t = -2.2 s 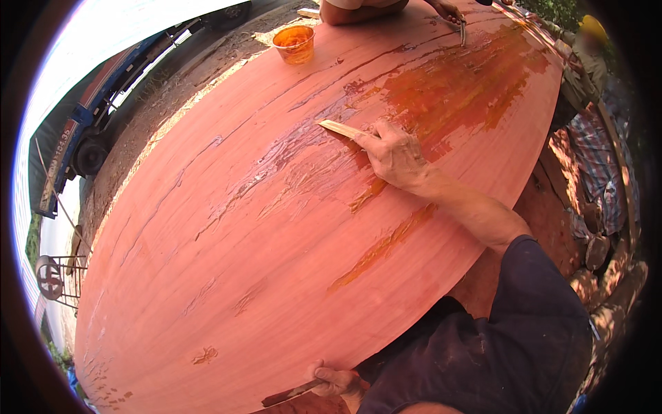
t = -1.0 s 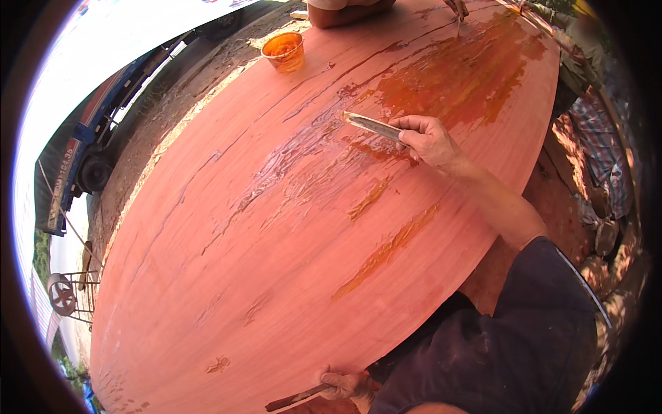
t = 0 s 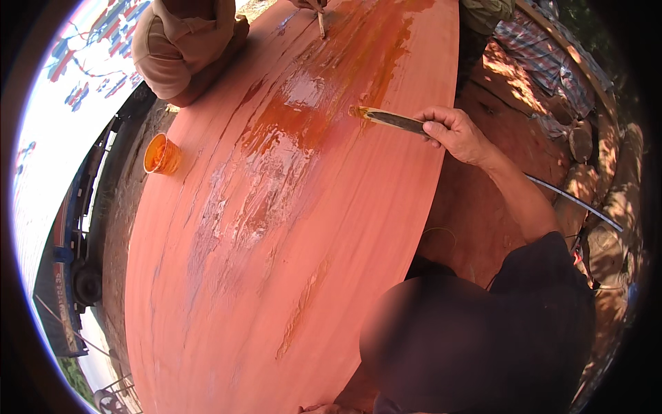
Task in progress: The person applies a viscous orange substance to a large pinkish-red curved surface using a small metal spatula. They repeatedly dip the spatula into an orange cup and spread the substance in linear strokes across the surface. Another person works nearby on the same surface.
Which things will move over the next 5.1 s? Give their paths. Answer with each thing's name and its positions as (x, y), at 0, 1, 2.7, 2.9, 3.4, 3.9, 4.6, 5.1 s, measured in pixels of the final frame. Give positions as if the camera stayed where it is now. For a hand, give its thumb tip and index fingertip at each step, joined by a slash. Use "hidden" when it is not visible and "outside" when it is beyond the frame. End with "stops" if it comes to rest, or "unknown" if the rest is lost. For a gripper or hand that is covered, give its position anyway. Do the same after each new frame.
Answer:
pale bamboo spatula: (396, 121) (422, 66) (401, 100) (397, 96) (392, 111) (402, 121) (402, 122) (363, 167)
long dark flat stick: hidden hidden outside outside (159, 409) (135, 201) (130, 173) (134, 252)
plastic cup of orange paste: (162, 155) (162, 155) (162, 155) (162, 155) (162, 155) (162, 155) (160, 155) (206, 262)
left hand: (301, 397)/(306, 386) (294, 406)/(297, 394) outside outside (194, 394)/(191, 392) (146, 191)/(146, 195) (147, 175)/(148, 180) (174, 283)/(178, 288)
right hand: (426, 122)/(415, 126) (441, 68)/(437, 69) (424, 108)/(415, 105) (418, 108)/(410, 104) (417, 123)/(408, 117) (426, 133)/(418, 124) (427, 135)/(419, 126) (402, 151)/(390, 145)

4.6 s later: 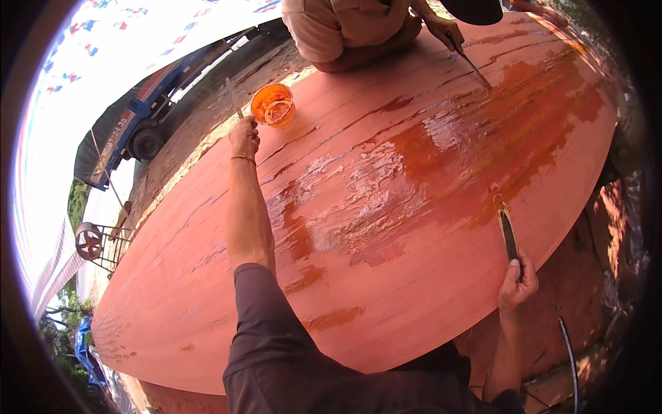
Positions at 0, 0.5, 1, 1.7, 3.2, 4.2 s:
pale bamboo spatula: (508, 234) (448, 273) (294, 377) (296, 372) (386, 336) (395, 323)
long dark flat stick: (235, 100) (193, 202) (241, 346) (250, 347) (223, 368) (213, 361)
plastic cup of orange paste: (273, 106) (255, 274) (281, 394) (279, 394) (282, 389) (279, 387)
left hand: (252, 113)/(250, 117) (216, 250)/(217, 253) (255, 375)/(259, 383) (260, 377)/(262, 383) (250, 390)/(253, 387) (243, 380)/(247, 381)
right hand: (517, 262)/(517, 248) (487, 283)/(483, 273) (332, 379)/(321, 370) (332, 376)/(320, 369) (416, 349)/(403, 341) (415, 350)/(410, 336)

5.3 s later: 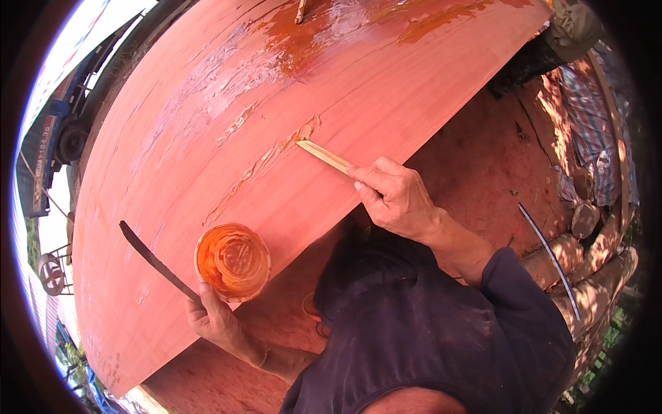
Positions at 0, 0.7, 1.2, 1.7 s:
pale bamboo spatula: (331, 159) (346, 147) (360, 131) (345, 139)
right hand: (361, 185)/(351, 168) (374, 164)/(367, 151) (384, 154)/(373, 143) (371, 168)/(368, 154)

